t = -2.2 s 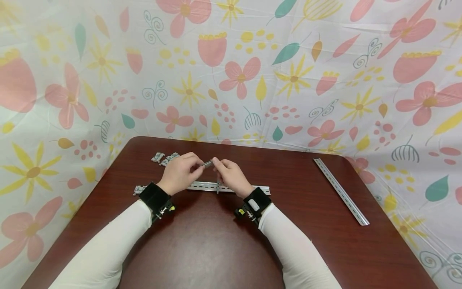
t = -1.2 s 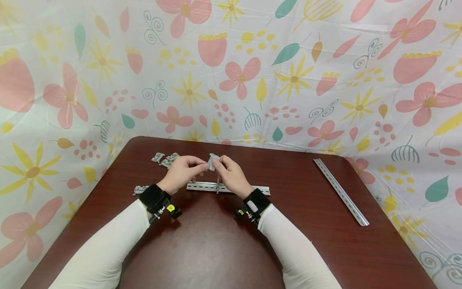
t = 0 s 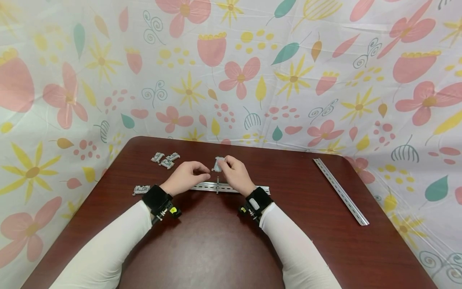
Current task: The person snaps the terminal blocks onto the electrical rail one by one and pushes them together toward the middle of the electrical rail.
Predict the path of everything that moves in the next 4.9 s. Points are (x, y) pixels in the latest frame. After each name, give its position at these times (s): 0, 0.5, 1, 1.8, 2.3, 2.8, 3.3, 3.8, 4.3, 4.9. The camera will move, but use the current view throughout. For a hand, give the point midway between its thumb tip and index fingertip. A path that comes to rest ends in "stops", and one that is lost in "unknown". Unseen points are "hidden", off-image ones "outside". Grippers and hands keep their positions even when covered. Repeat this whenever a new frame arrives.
gray terminal block: (219, 165) (222, 168) (224, 176) (224, 184) (222, 185) stops
left hand: (216, 175) (217, 184) (217, 188) stops
right hand: (229, 166) (233, 167) (234, 173) (232, 181) (229, 181) (228, 182) stops

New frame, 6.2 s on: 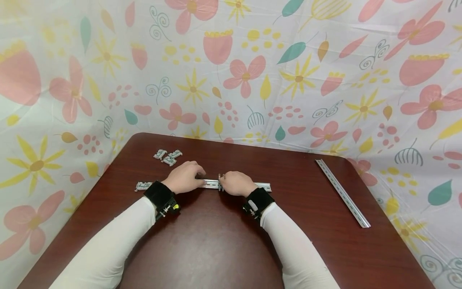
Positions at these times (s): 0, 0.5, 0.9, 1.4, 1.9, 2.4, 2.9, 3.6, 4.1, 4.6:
gray terminal block: (143, 186) (143, 186) (143, 186) (143, 186) (143, 186) (147, 186) (151, 183) (168, 177) (180, 173) (194, 170)
left hand: (213, 180) (202, 175) (187, 170) (169, 174) (159, 184) (152, 187) (155, 185) (173, 179) (187, 176) (201, 173)

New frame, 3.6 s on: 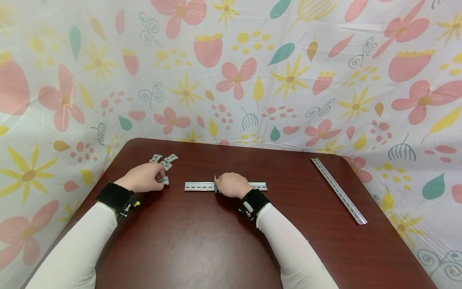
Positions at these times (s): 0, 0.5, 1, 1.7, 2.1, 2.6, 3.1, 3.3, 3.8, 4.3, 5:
gray terminal block: (163, 181) (175, 176) (189, 173) (197, 173) (201, 170) (206, 171) (209, 171) (209, 171) (212, 168) (214, 163) (212, 164)
left hand: (169, 183) (182, 179) (196, 175) (205, 174) (209, 173) (214, 173) (216, 173) (217, 174) (217, 172) (217, 167) (215, 166)
right hand: (225, 186) (226, 185) (223, 185) (225, 184) (227, 178) (223, 172) (221, 174) (222, 175) (226, 171) stops

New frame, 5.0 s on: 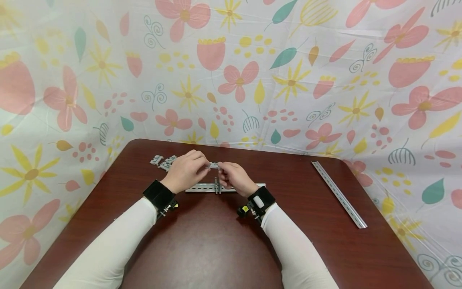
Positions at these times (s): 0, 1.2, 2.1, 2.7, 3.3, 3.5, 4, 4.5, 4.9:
gray terminal block: (214, 165) (216, 161) (220, 163) (227, 166) (228, 178) (228, 181) (227, 184) stops
left hand: (216, 167) (219, 165) (220, 169) (218, 180) (216, 188) stops
right hand: (227, 169) (228, 164) (229, 165) (236, 165) (236, 176) (236, 177) (235, 181) stops

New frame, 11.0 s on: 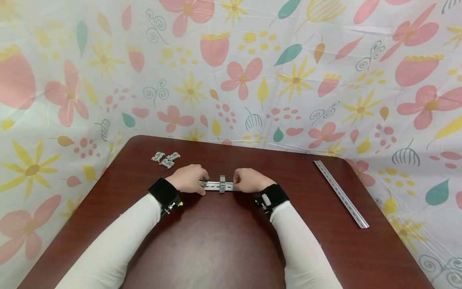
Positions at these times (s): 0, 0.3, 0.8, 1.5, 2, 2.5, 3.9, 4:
slotted metal rail: (224, 186) (225, 187) (224, 179) (227, 162) (229, 158) stops
gray terminal block: (221, 184) (220, 185) (219, 177) (222, 160) (224, 156) stops
gray terminal block: (222, 184) (223, 185) (221, 177) (224, 160) (226, 156) stops
gray terminal block: (224, 184) (224, 185) (223, 177) (225, 160) (227, 156) stops
left hand: (213, 187) (209, 186) (207, 178) (210, 161) (212, 156) (210, 153) (266, 178) (268, 179)
right hand: (242, 186) (244, 188) (246, 181) (248, 165) (252, 161) (253, 158) (328, 177) (330, 178)

